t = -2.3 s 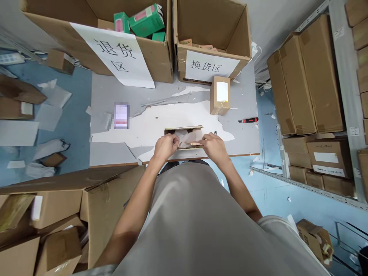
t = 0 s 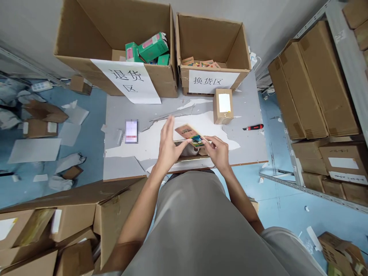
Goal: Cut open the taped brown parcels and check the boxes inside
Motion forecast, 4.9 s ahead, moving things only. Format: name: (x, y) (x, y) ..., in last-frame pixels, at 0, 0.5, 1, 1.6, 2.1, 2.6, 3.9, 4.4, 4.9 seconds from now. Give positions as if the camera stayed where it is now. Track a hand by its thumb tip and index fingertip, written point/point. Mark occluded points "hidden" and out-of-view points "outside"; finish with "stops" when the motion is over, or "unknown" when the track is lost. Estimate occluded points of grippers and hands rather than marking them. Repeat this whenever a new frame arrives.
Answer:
flat pink box with tree picture: (191, 136) (198, 134) (207, 137) (182, 134) (181, 138) (190, 133) (195, 137) (195, 139) (207, 64)
left hand: (190, 138)/(182, 122) (190, 145)/(189, 142) (201, 152)/(206, 150) (186, 135)/(185, 131) (183, 138)/(182, 134) (183, 142)/(181, 140) (182, 135)/(182, 139) (188, 140)/(186, 138) (178, 64)/(175, 54)

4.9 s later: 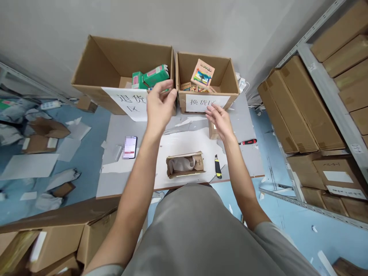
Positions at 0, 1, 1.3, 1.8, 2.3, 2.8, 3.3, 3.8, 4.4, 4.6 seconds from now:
open brown parcel with white padding: (185, 165) (190, 162) (209, 181) (249, 245) outside outside hidden hidden hidden hidden
taped brown parcel with white label: (214, 130) (214, 130) (214, 130) (214, 130) (214, 130) (214, 130) (214, 130) (214, 130) (214, 122) (197, 133)
left hand: (175, 94)/(173, 86) (176, 171)/(173, 161) (192, 183)/(194, 171) (232, 229)/(242, 220) outside (236, 227)/(234, 220) (203, 183)/(203, 178) (192, 157)/(193, 153) (195, 158)/(194, 155) (188, 159)/(178, 151)
right hand: (210, 108)/(210, 106) (197, 172)/(202, 160) (213, 197)/(219, 190) (243, 266)/(244, 259) unknown

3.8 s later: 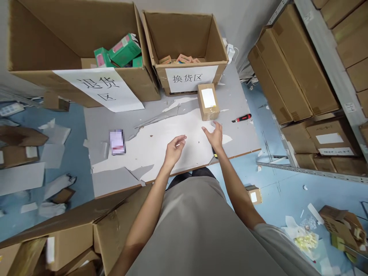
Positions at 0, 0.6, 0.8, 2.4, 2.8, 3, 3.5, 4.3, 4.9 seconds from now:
taped brown parcel with white label: (208, 101) (203, 102) (187, 115) (182, 147) stops
left hand: (185, 141)/(186, 137) (189, 142)/(187, 140) (181, 145)/(170, 138) (170, 165)/(170, 160) (165, 152)/(165, 151) (167, 152)/(168, 152) (173, 163)/(167, 154) (166, 156)/(167, 156) (168, 154)/(166, 154)
right hand: (202, 127)/(212, 120) (201, 116)/(209, 106) (197, 131)/(199, 117) (198, 154)/(197, 152) (199, 144)/(200, 143) (200, 143)/(201, 144) (201, 155)/(201, 147) (201, 145)/(200, 147) (201, 144)/(201, 144)

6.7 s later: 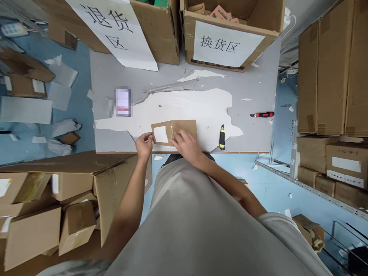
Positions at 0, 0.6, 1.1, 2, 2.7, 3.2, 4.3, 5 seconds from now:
taped brown parcel with white label: (174, 132) (185, 131) (191, 126) (193, 130) stops
yellow and black utility knife: (222, 137) (222, 137) (222, 137) (222, 137) (209, 130) (81, 132) (101, 133) (128, 126)
left hand: (151, 136)/(153, 134) (168, 135)/(164, 133) (174, 140)/(171, 138) (176, 129)/(172, 127) (179, 136)/(178, 127) stops
right hand: (171, 139)/(170, 136) (201, 130)/(202, 129) (207, 138)/(209, 139) (216, 128)/(217, 132) (221, 133)/(222, 129) (191, 131)/(192, 127) (193, 130)/(191, 130) (188, 130)/(182, 127)

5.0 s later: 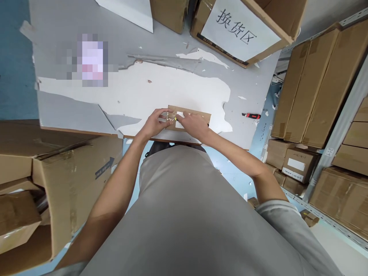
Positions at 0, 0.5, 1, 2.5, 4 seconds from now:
yellow and black utility knife: (180, 118) (197, 121) (226, 125) (224, 130) (180, 129)
left hand: (174, 122)/(172, 112) (175, 122)/(172, 112) (176, 123)/(173, 114) (164, 119)/(160, 109) (187, 116)/(184, 112)
right hand: (186, 120)/(178, 115) (200, 123)/(195, 123) (220, 129)/(213, 129) (210, 126)/(206, 125) (184, 133)/(182, 129)

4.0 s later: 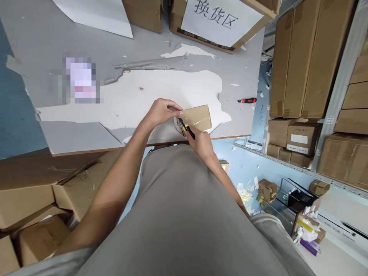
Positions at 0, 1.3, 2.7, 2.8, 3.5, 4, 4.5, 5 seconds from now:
taped brown parcel with white label: (193, 121) (193, 121) (198, 119) (197, 119) (190, 124) (208, 123) stops
yellow and black utility knife: (186, 128) (210, 129) (212, 117) (210, 116) (211, 119) (227, 121) (208, 126) (204, 125)
left hand: (186, 114)/(182, 111) (182, 112)/(181, 109) (213, 118)/(208, 116) (212, 118)/(207, 116) (194, 128)/(189, 116) (199, 128)/(188, 119) (199, 127)/(193, 121) (198, 128)/(193, 121)
right hand: (187, 131)/(184, 128) (207, 133)/(207, 129) (216, 123)/(211, 120) (215, 123)/(210, 120) (210, 117)/(206, 118) (226, 120)/(223, 121) (212, 128)/(206, 123) (212, 127)/(202, 123)

